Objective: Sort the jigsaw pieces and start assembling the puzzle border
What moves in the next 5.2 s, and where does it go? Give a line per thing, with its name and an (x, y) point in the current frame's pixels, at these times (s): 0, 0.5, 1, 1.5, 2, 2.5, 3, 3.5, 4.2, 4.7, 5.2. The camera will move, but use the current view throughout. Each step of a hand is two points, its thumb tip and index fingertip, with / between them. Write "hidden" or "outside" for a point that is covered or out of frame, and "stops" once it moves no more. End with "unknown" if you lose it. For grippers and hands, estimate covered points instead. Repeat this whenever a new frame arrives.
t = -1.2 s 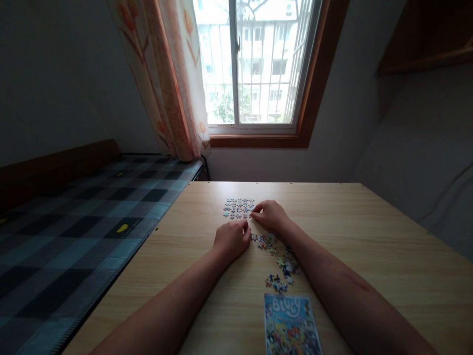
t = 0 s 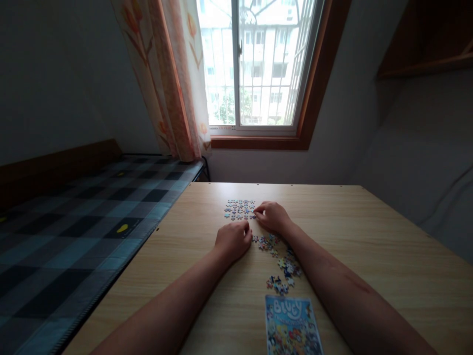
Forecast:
small jigsaw piece: hidden hidden hidden hidden (297, 258) (296, 259) (302, 242) (294, 255) (246, 234) (224, 225) (226, 223)
left hand: (249, 230)/(246, 236) (249, 230)/(246, 236) (247, 226)/(244, 231) (257, 235)/(243, 245) (266, 259)/(251, 262) (267, 261)/(251, 261) (272, 251)/(257, 255) (292, 268)/(299, 264) (223, 221)/(222, 225) (222, 227)/(223, 227) (224, 220)/(225, 220)
right hand: (256, 213)/(254, 214) (255, 217)/(253, 218) (258, 213)/(256, 213) (290, 226)/(288, 226) (298, 260)/(294, 262) (296, 265)/(295, 263) (303, 246)/(303, 247) (294, 256)/(287, 249) (316, 235)/(308, 232) (313, 236)/(305, 235) (313, 236)/(305, 235)

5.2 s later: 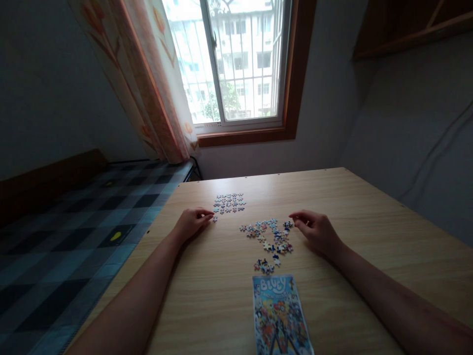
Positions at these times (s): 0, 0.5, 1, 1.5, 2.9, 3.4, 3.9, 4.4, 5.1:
small jigsaw piece: hidden hidden (288, 247) (288, 245) (237, 236) (229, 222) (222, 219) stops
right hand: (295, 220)/(289, 220) (294, 221)/(288, 220) (297, 234)/(290, 236) (294, 249)/(289, 248) (243, 234)/(237, 237) (231, 222)/(228, 221) (226, 219)/(223, 219) (224, 218)/(222, 219) (228, 205)/(226, 206)

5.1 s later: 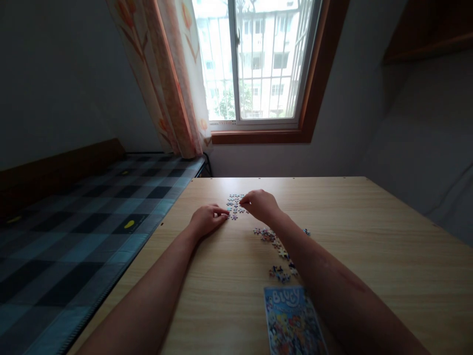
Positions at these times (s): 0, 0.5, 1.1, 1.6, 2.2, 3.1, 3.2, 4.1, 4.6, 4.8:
small jigsaw piece: hidden hidden hidden hidden hidden (288, 274) (288, 274) (288, 280) (288, 254) (260, 226)
left hand: (227, 216)/(228, 215) (227, 216)/(228, 213) (226, 216)/(228, 214) (226, 214)/(226, 212) (235, 213)/(223, 224) (273, 261)/(256, 262) (277, 265)/(257, 263) (270, 242)/(253, 251) (284, 252)/(286, 255) (260, 225)/(258, 231)
right hand: (243, 204)/(240, 205) (239, 214)/(235, 215) (238, 215)/(233, 217) (239, 214)/(234, 216) (273, 221)/(266, 219) (302, 267)/(288, 273) (303, 269)/(289, 278) (289, 281)/(293, 280) (290, 255)/(292, 257) (302, 241)/(298, 235)

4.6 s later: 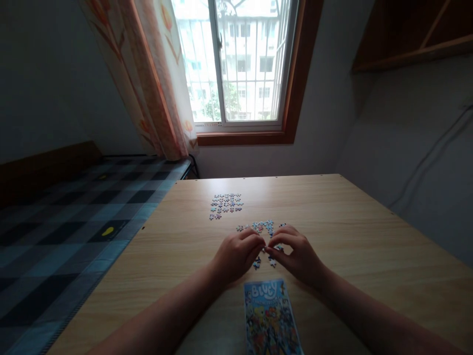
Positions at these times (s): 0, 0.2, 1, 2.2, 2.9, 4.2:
small jigsaw piece: (265, 248) (241, 225) (225, 221) (225, 215) stops
left hand: (262, 246)/(264, 249) (241, 223)/(240, 229) (225, 236)/(228, 238) (226, 225)/(226, 220) (227, 225)/(225, 220) (263, 241)/(263, 234)
right hand: (267, 249)/(269, 250) (278, 235)/(274, 230) (289, 220)/(288, 227) (286, 223)/(285, 231) (282, 250)/(274, 249) (273, 236)/(270, 238)

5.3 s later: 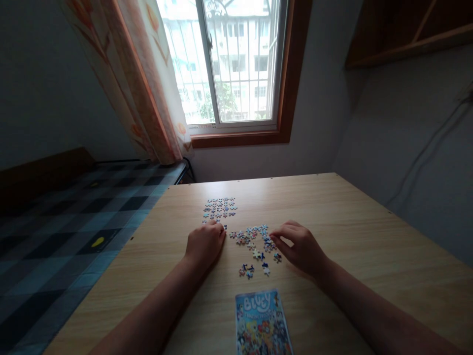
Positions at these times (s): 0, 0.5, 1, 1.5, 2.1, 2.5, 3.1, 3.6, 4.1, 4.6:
small jigsaw piece: (278, 257) (278, 257) (278, 257) (278, 257) (284, 260) (285, 259) (260, 227) (234, 220) (231, 221) (231, 222)
left hand: (223, 230)/(220, 237) (226, 232)/(226, 232) (223, 232)/(224, 226) (224, 229)/(225, 223) (230, 233)/(232, 232) (229, 233)/(233, 231) (205, 220)/(210, 219) (205, 220)/(211, 220) (209, 221)/(215, 221) (212, 222)/(218, 222)
right hand: (273, 238)/(271, 241) (273, 239)/(271, 243) (276, 237)/(274, 240) (282, 249)/(277, 254) (290, 264)/(281, 266) (292, 264)/(285, 264) (262, 226)/(261, 225) (236, 221)/(237, 219) (233, 221)/(236, 221) (239, 219)/(242, 219)

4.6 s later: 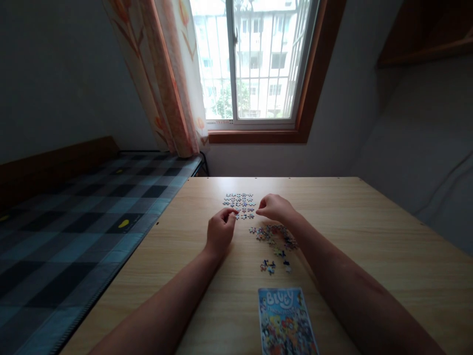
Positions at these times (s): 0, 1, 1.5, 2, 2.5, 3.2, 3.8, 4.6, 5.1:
small jigsaw piece: hidden hidden hidden hidden hidden hidden (272, 230) (277, 231) (262, 231)
left hand: (233, 214)/(238, 214) (246, 229)/(251, 228) (247, 232)/(255, 232) (249, 234)/(260, 234) (254, 236)/(265, 234) (259, 237)/(266, 233) (247, 229)/(251, 228) (251, 233)/(260, 233) (260, 233)/(260, 235)
right hand: (258, 213)/(260, 214) (270, 233)/(270, 235) (269, 237)/(266, 230) (276, 228)/(274, 228) (278, 230)/(275, 224) (284, 238)/(283, 230) (279, 235)/(278, 232) (284, 239)/(284, 235) (266, 235)/(265, 232)

